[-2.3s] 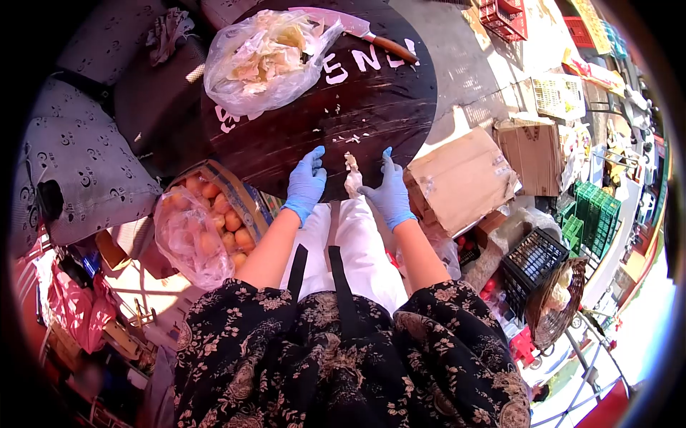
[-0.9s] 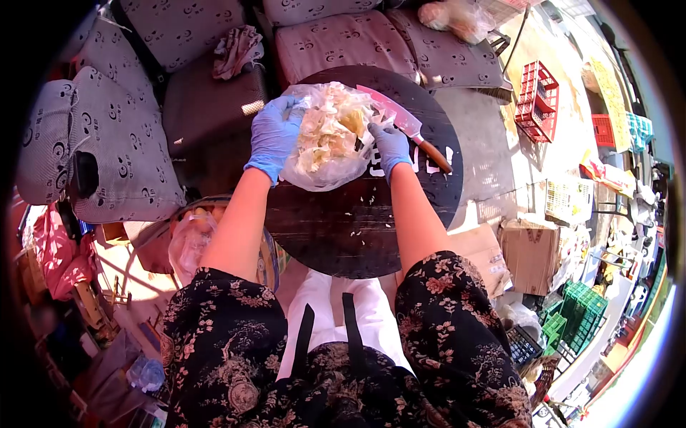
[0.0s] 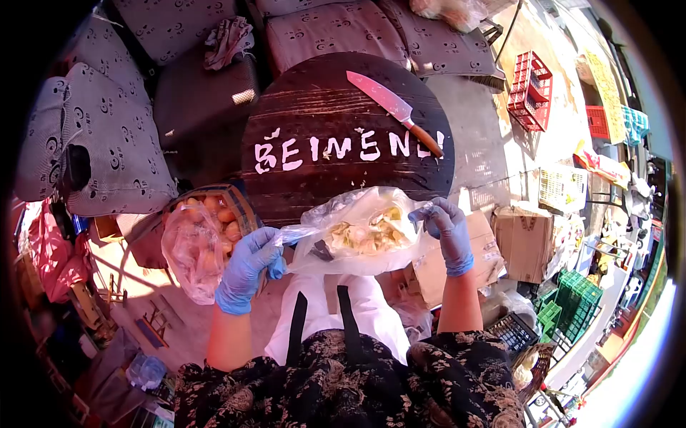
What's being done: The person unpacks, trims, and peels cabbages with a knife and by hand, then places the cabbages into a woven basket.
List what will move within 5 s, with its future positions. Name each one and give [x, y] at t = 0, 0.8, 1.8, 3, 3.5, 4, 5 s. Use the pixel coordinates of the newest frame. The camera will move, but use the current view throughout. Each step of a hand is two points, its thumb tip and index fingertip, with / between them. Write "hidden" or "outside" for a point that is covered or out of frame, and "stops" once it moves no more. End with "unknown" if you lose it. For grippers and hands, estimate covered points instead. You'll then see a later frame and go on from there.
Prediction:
plastic bag of cabbage scraps: [362, 230] [344, 239] [356, 249] [424, 407] [408, 377] [427, 397] [424, 409]
left hand: [278, 243]/[286, 239] [270, 223]/[279, 218] [285, 235]/[299, 228] [467, 396]/[450, 397] [424, 383]/[425, 378] [436, 376]/[437, 377] [444, 390]/[450, 388]
right hand: [429, 206]/[421, 214] [315, 134]/[316, 132] [398, 220]/[428, 205] [459, 407]/[450, 404] [418, 398]/[420, 393] [456, 414]/[450, 415] [434, 389]/[458, 368]

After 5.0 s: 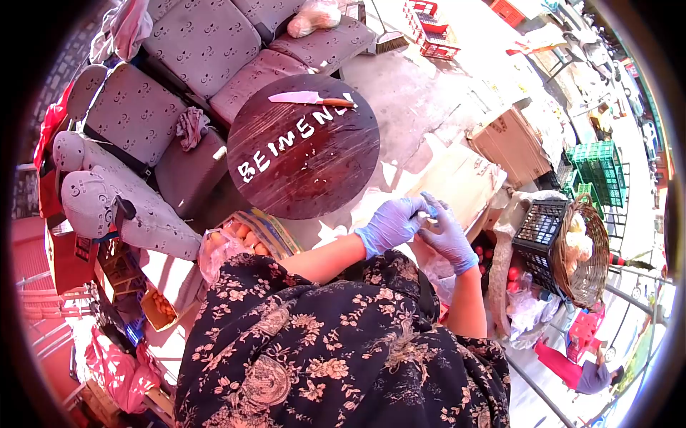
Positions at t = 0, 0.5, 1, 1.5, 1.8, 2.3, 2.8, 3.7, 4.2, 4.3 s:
plastic bag of cabbage scraps: [431, 257] [497, 184] [518, 131] [508, 45] [509, 28] [540, 36] [564, 48] [505, 74] stops
left hand: [422, 217]/[427, 213] [502, 175]/[505, 172] [509, 125]/[505, 119] [511, 52]/[506, 54] [511, 32]/[506, 32] [545, 33]/[538, 35] [561, 46]/[561, 50] [567, 44]/[565, 49] [556, 34]/[554, 37] [551, 36]/[547, 39]
right hand: [421, 228]/[426, 198] [490, 174]/[485, 171] [527, 129]/[523, 124] [517, 54]/[512, 52] [519, 32]/[513, 30] [537, 38]/[533, 39] [561, 49]/[558, 49] [567, 47]/[564, 47] [555, 36]/[553, 36] [549, 36]/[548, 37]

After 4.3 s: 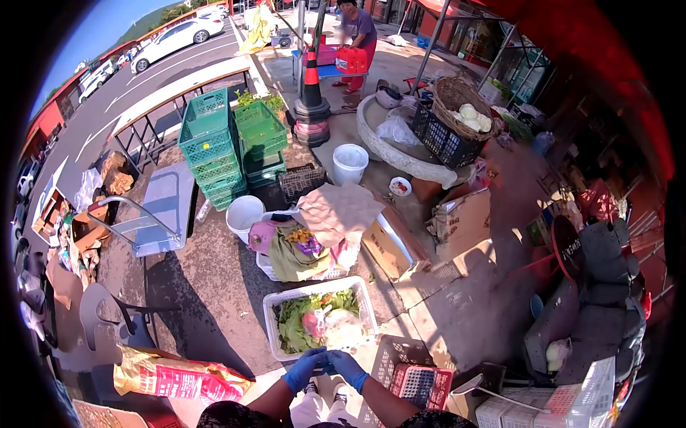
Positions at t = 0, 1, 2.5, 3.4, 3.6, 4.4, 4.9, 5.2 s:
pale green cabbage: hidden hidden hidden hidden hidden [590, 333] [577, 343] [577, 346]
clear plastic bag: hidden hidden hidden hidden hidden [591, 334] [578, 345] [578, 347]
left hand: [324, 353]/[325, 349] [287, 347]/[290, 344] [378, 377]/[375, 363] [505, 345]/[503, 346] [523, 310]/[520, 312] [572, 303]/[568, 308] [578, 310]/[575, 312] [575, 311]/[573, 314]
right hand: [327, 353]/[321, 355] [315, 353]/[312, 354] [385, 376]/[380, 365] [512, 347]/[507, 342] [520, 311]/[514, 309] [573, 316]/[570, 324] [567, 346]/[572, 354] [570, 354]/[569, 354]

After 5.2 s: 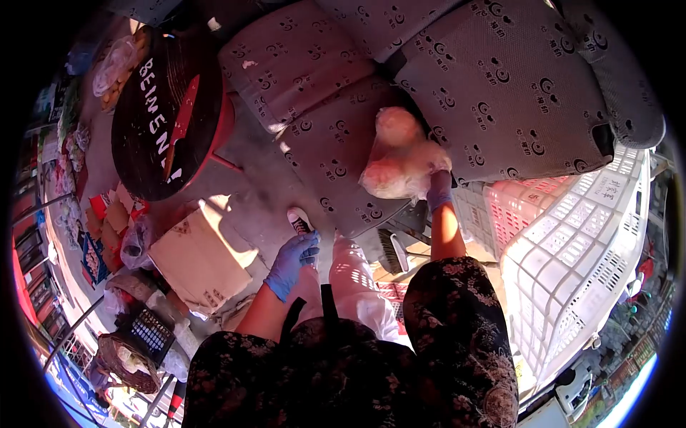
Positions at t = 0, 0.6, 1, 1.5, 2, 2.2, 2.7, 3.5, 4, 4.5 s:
pale green cabbage: [422, 166] [340, 154] [189, 186] [84, 162] [108, 110] [110, 109] [98, 104] [109, 83] [128, 80] [140, 81]
clear plastic bag: [427, 166] [341, 162] [188, 190] [78, 165] [100, 113] [102, 109] [94, 95] [97, 78] [110, 90] [123, 81]
plastic bag holding two cabbages: [391, 152] [329, 151] [226, 183] [115, 182] [119, 149] [119, 152] [122, 155] [78, 143] stops
left hand: [310, 237]/[316, 233] [284, 198]/[292, 194] [206, 187]/[240, 185] [115, 191]/[127, 171] [116, 160]/[118, 156] [119, 166]/[120, 163] [116, 178]/[115, 183] [118, 91]/[118, 90] [121, 109]/[124, 109] [144, 88]/[151, 87]
right hand: [432, 163]/[430, 155] [379, 164]/[372, 153] [229, 190]/[232, 194] [97, 149]/[107, 149] [128, 98]/[128, 99] [128, 88]/[130, 86] [112, 53]/[114, 48] [136, 79]/[134, 71] [155, 48]/[164, 51] [138, 57]/[151, 57]

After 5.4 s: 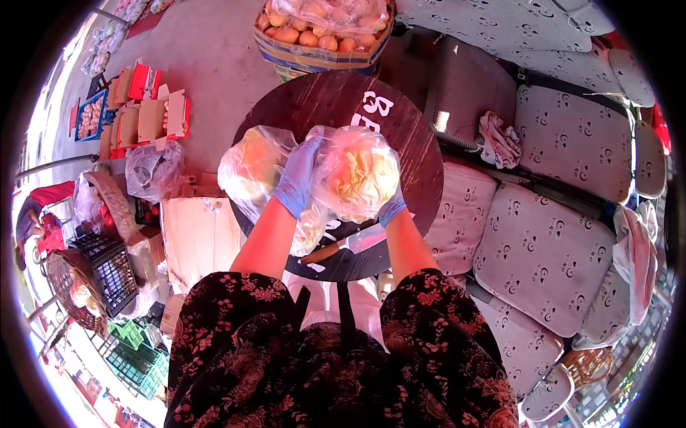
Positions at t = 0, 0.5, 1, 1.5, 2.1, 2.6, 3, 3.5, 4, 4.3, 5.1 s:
pale green cabbage: [360, 177] [378, 202] [385, 169] [369, 167] [366, 181] [369, 182] [413, 201] [446, 225] [335, 239] [227, 249] [144, 270]
clear plastic bag: [352, 169] [322, 162] [268, 135] [270, 131] [280, 134] [292, 148] [326, 171] [284, 204] [201, 292] [140, 345] [143, 383]
left hand: [318, 138]/[332, 140] [275, 120]/[295, 118] [199, 145]/[215, 131] [201, 157]/[218, 139] [212, 148]/[225, 131] [242, 170]/[244, 158] [260, 217]/[260, 208] [259, 262]/[245, 226] [182, 310]/[189, 292] [146, 363]/[143, 349] [166, 406]/[163, 397]
right hand: [397, 155]/[366, 148] [385, 181]/[372, 171] [417, 148]/[388, 144] [352, 189]/[374, 163] [423, 204]/[431, 185] [388, 172]/[389, 166] [446, 192]/[422, 175] [461, 206]/[438, 186] [295, 246]/[278, 233] [180, 285]/[175, 277] [105, 321]/[112, 323]

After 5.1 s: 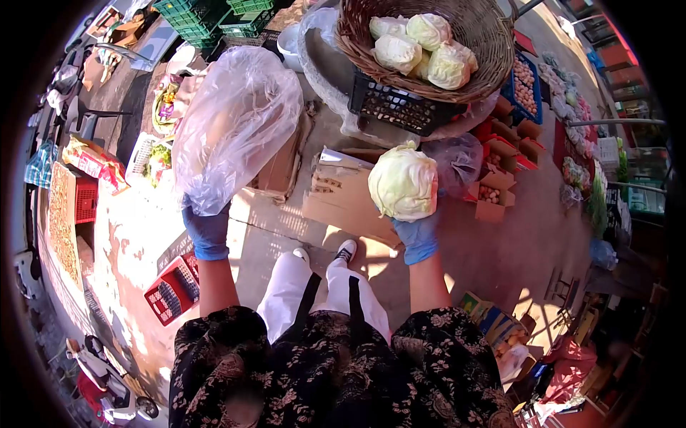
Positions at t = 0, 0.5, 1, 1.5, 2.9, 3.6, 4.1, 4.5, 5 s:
pale green cabbage: [403, 183] [400, 40] [433, 22] stops
clear plastic bag: [236, 123] [297, 20] [308, 24] [326, 125] [423, 382] [252, 255] [203, 180] [226, 149] [288, 53]
left hand: [187, 194]/[200, 173] [254, 63]/[267, 54] [257, 49]/[274, 49] [304, 138]/[330, 122] [420, 381]/[426, 375] [238, 255]/[248, 245] [204, 184]/[215, 180] [222, 151]/[229, 146] [285, 52]/[277, 45]
right hand: [439, 188]/[414, 171] [421, 11]/[394, 3] outside [297, 139]/[326, 122] [419, 386]/[427, 385] [270, 259]/[270, 248] [198, 194]/[199, 171] [312, 138]/[321, 113] [327, 64]/[342, 42]

